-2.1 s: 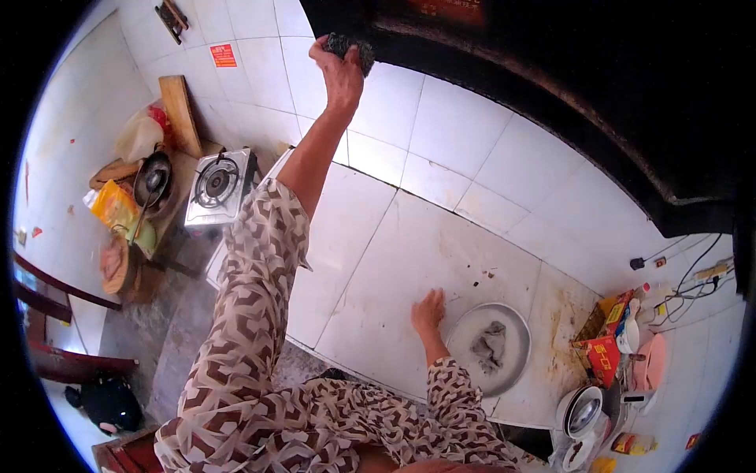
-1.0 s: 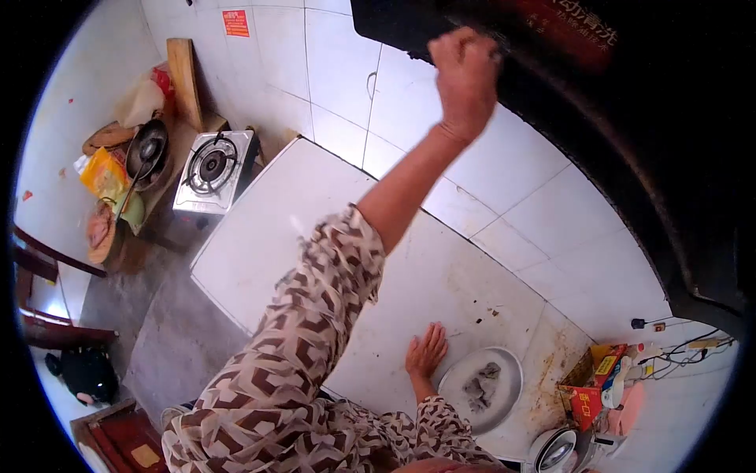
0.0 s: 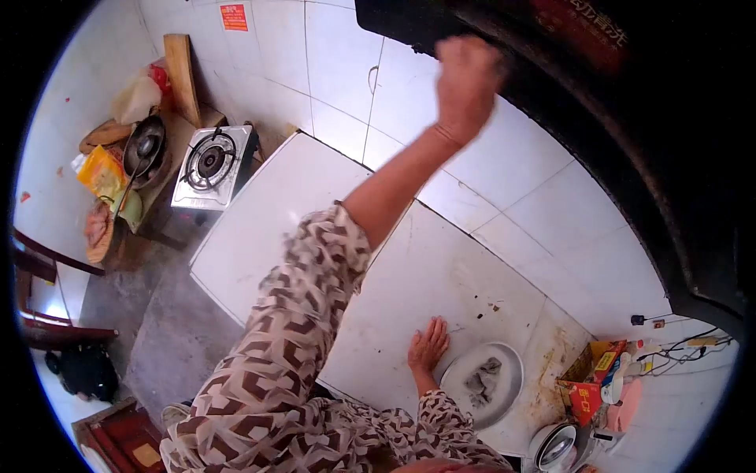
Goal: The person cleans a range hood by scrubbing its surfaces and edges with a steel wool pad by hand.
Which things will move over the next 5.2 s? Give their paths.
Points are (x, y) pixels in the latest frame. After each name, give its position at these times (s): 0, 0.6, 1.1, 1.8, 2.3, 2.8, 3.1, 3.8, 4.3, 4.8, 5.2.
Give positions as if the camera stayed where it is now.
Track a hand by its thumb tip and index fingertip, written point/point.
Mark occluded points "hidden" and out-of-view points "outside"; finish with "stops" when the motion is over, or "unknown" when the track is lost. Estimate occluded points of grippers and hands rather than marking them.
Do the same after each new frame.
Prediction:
steel wool pad: (494, 61) (448, 41) (415, 7) outside outside outside outside hidden hidden outside outside
left hand: (481, 61)/(479, 50) (445, 36)/(433, 26) (429, 9)/(421, 0) outside outside outside outside outside outside outside outside

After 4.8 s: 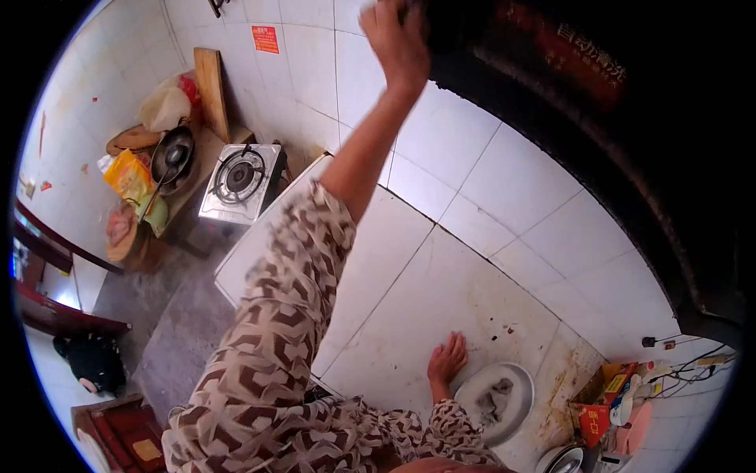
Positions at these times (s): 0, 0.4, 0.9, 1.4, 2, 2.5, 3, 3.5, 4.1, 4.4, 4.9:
steel wool pad: (406, 14) (405, 35) (404, 57) (401, 60) (488, 75) (435, 65) (432, 62) (450, 68) (616, 187) (577, 159) (579, 156)
left hand: (412, 10)/(403, 5) (409, 8)/(400, 4) (410, 47)/(399, 43) (406, 48)/(393, 46) (483, 82)/(482, 67) (440, 71)/(435, 60) (452, 65)/(444, 55) (473, 79)/(469, 69) (604, 187)/(614, 189) (573, 166)/(588, 166) (581, 164)/(595, 164)

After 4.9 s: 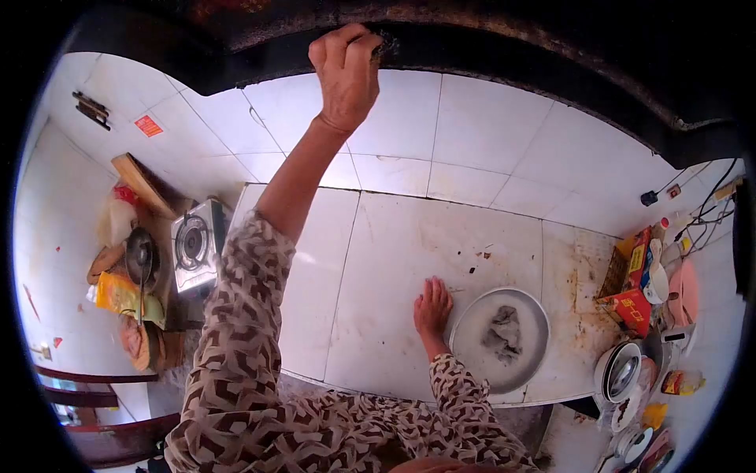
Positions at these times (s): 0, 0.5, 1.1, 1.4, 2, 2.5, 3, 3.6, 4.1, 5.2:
steel wool pad: (377, 45) (420, 60) (429, 177) (452, 224) (515, 73) (538, 75) (644, 130) (668, 134) (662, 119) (715, 153)
left hand: (390, 51)/(397, 39) (428, 71)/(444, 59) (411, 140)/(453, 137) (441, 197)/(467, 173) (366, 334)/(334, 302) (365, 340)/(333, 304) (392, 352)/(352, 321) (408, 353)/(367, 324) (412, 353)/(368, 324) unknown
right hand: (421, 299)/(429, 281) (422, 298)/(429, 281) (464, 248)/(471, 214) (433, 258)/(457, 209) (497, 79)/(514, 55) (544, 100)/(521, 60) (630, 144)/(643, 119) (662, 151)/(667, 124) (650, 130)/(660, 106) (697, 159)/(712, 147)

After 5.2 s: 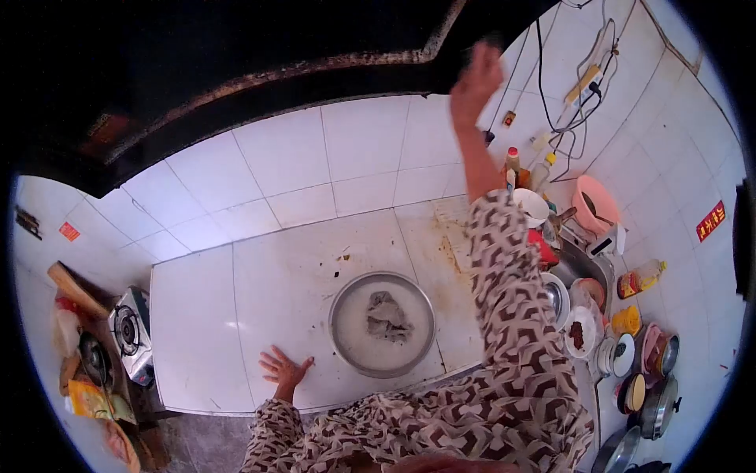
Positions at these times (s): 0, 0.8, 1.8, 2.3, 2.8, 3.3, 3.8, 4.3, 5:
steel wool pad: (486, 50) (546, 4) hidden hidden hidden hidden hidden outside outside
right hand: (468, 70)/(475, 47) (529, 14)/outside unknown

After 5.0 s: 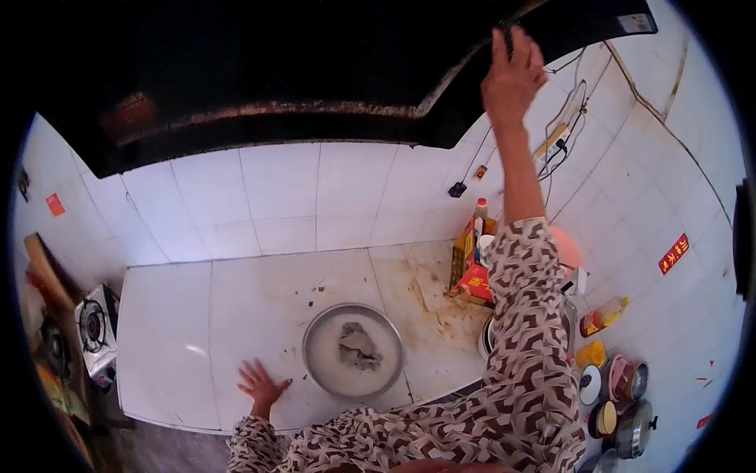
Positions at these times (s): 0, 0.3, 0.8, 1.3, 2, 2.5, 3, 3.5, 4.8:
steel wool pad: (508, 34) (483, 47) hidden hidden hidden hidden (401, 122) hidden hidden
right hand: (500, 62)/(493, 35) (478, 75)/(472, 53) (459, 93)/(450, 71) (461, 95)/(452, 75) (451, 115)/(439, 93) (398, 134)/(396, 113) (396, 134)/(397, 116) (334, 125)/(332, 109) (322, 124)/(322, 107)

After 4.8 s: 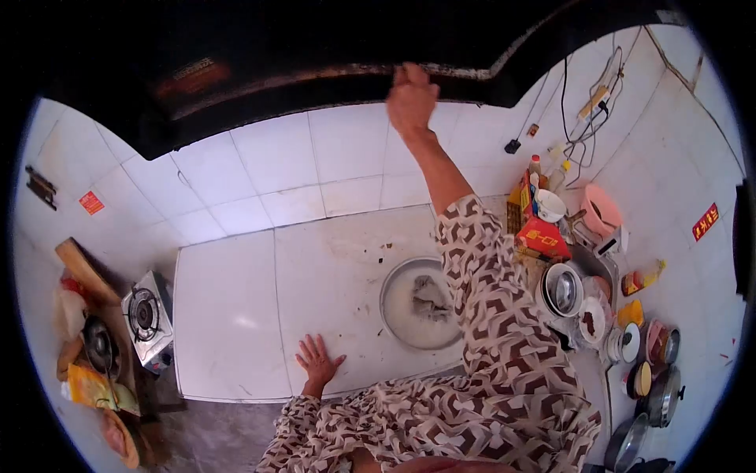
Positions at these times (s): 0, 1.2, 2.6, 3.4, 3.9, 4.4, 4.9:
steel wool pad: hidden (423, 79) (469, 78) (479, 81) (477, 82) (485, 89) (493, 97)
right hand: (403, 84)/(401, 68) (425, 86)/(420, 69) (463, 85)/(463, 76) (473, 88)/(473, 78) (470, 88)/(471, 77) (430, 81)/(428, 76) (487, 95)/(495, 82)

